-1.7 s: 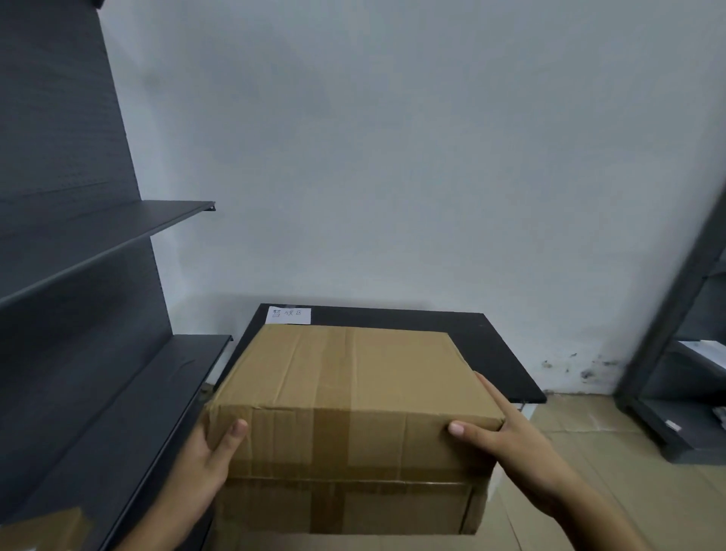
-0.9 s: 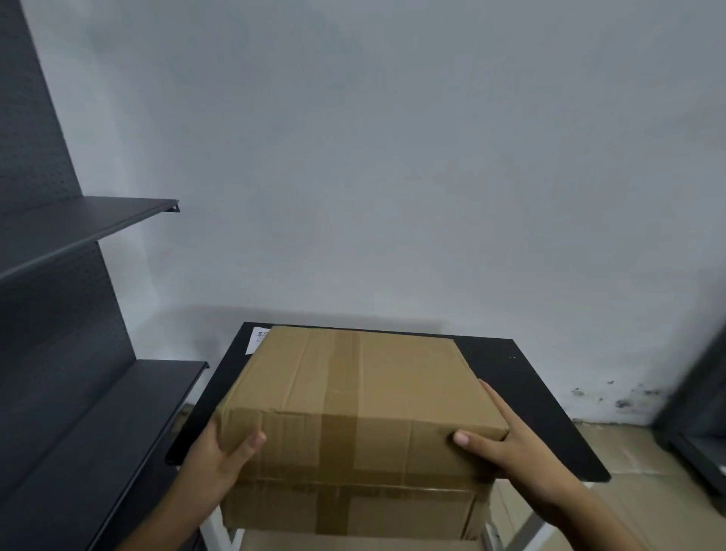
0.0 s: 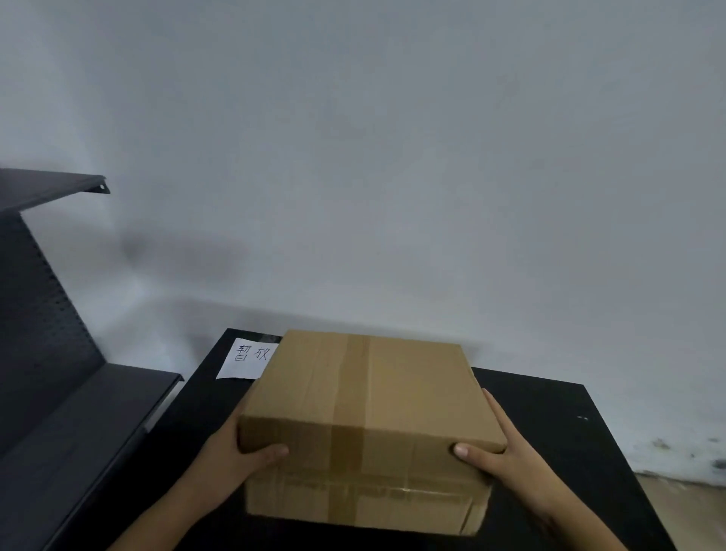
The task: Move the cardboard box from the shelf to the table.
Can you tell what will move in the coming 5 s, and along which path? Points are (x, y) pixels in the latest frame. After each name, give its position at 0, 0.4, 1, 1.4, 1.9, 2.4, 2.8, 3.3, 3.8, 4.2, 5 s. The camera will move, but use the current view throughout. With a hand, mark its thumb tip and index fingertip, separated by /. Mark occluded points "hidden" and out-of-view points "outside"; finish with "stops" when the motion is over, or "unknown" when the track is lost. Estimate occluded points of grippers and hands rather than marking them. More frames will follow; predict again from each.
large plain taped cardboard box: (369, 429) (372, 382) (370, 358) (365, 354) (363, 363) (363, 363) (363, 363) hidden hidden hidden hidden
left hand: (287, 460)/(264, 396) (319, 400)/(296, 349) (326, 380)/(305, 334) (322, 379)/(302, 336) (308, 364)/(290, 327) (229, 318)/(218, 300) (29, 390)/(4, 371) unknown
right hand: (455, 454)/(477, 383) (437, 401)/(461, 353) (417, 392)/(439, 352) (412, 388)/(428, 346) (414, 354)/(434, 338) (347, 319)/(354, 308) (241, 330)/(234, 314) outside unknown

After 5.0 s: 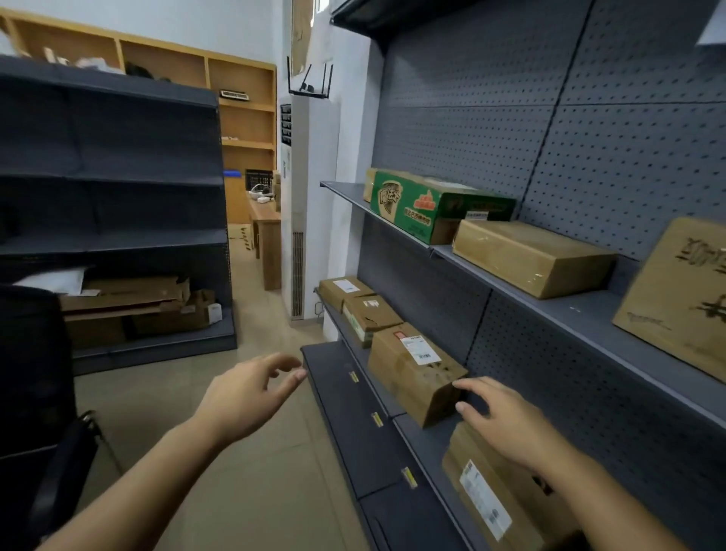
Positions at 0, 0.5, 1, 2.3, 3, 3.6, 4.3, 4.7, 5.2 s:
small cardboard box with red MAKEUP print: (370, 185) (370, 185) (370, 185) (370, 185) (370, 185) (374, 178) (366, 177) (367, 177) (360, 163)
left hand: (307, 366)/(302, 363) (252, 279)/(253, 280) (263, 233)/(265, 237) (320, 172)/(326, 178) (357, 163)/(365, 163) (366, 159)/(376, 164) (356, 154)/(371, 166) (354, 153)/(373, 168) (348, 152)/(360, 154)
right hand: (459, 400)/(451, 379) (362, 303)/(360, 294) (336, 249)/(337, 243) (346, 186)/(355, 177) (356, 175)/(365, 162) (366, 171)/(377, 163) (372, 164)/(389, 167) (367, 165)/(380, 172) (354, 163)/(374, 161)

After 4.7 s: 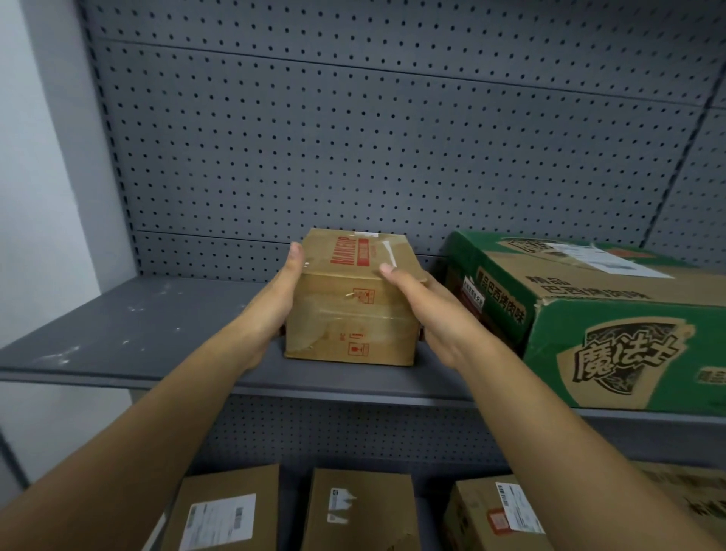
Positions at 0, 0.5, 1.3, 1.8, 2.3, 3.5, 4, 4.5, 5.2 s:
small cardboard box with red MAKEUP print: (354, 295) (360, 270) (586, 175) outside hidden hidden hidden hidden hidden
left hand: (297, 237)/(323, 256) (335, 249)/(326, 236) (544, 255)/(482, 148) outside unknown
right hand: (376, 267)/(384, 268) (375, 285)/(397, 247) (634, 260)/(683, 152) outside unknown

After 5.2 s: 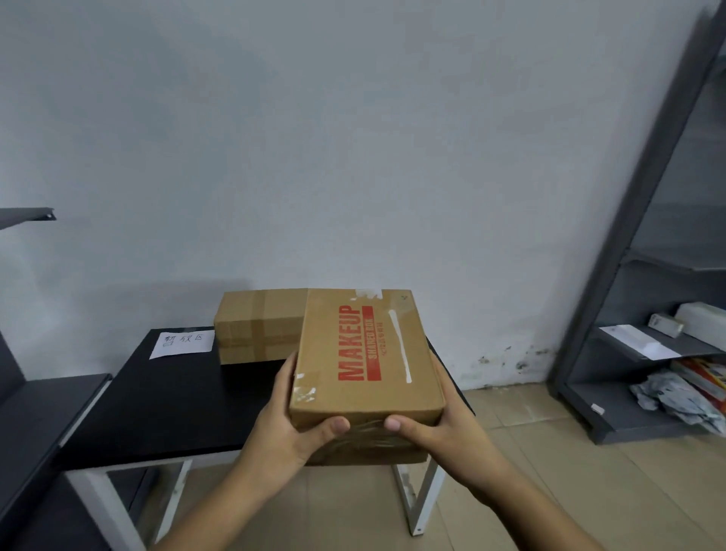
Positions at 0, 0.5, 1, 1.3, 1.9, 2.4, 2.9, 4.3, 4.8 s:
small cardboard box with red MAKEUP print: (365, 373) (387, 302) (379, 273) (374, 268) (363, 270) (349, 289) (341, 303) (343, 294) (343, 294)
left hand: (351, 423)/(311, 342) (382, 326)/(352, 288) (374, 287)/(351, 263) (371, 282)/(352, 259) (365, 281)/(350, 266) (349, 303)/(326, 289) (338, 319)/(316, 302) (315, 275)/(303, 270) (259, 281)/(239, 281)
right hand: (387, 420)/(406, 349) (402, 332)/(412, 291) (390, 293)/(398, 267) (384, 284)/(390, 264) (372, 284)/(377, 265) (357, 300)/(363, 282) (349, 315)/(356, 295) (346, 276)/(344, 272) (289, 274)/(281, 272)

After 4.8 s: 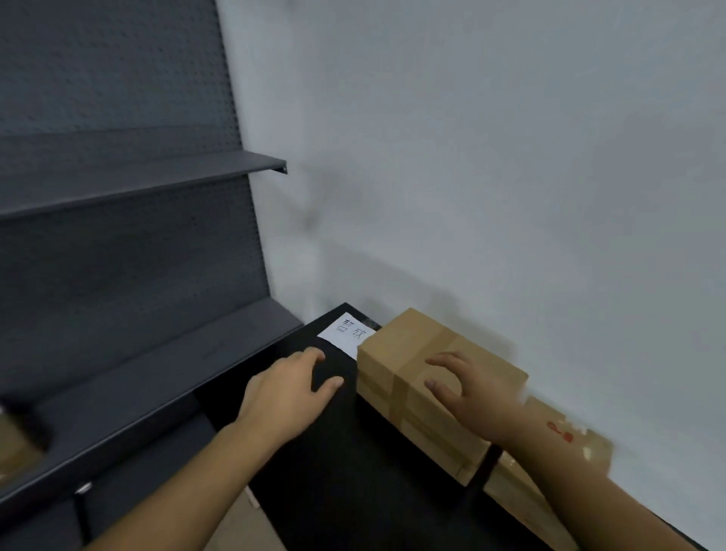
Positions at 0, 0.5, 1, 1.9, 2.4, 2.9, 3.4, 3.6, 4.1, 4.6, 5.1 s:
left hand: (345, 371)/(327, 346) outside outside unknown
right hand: (425, 377)/(423, 357) (149, 383)/(151, 363) outside unknown

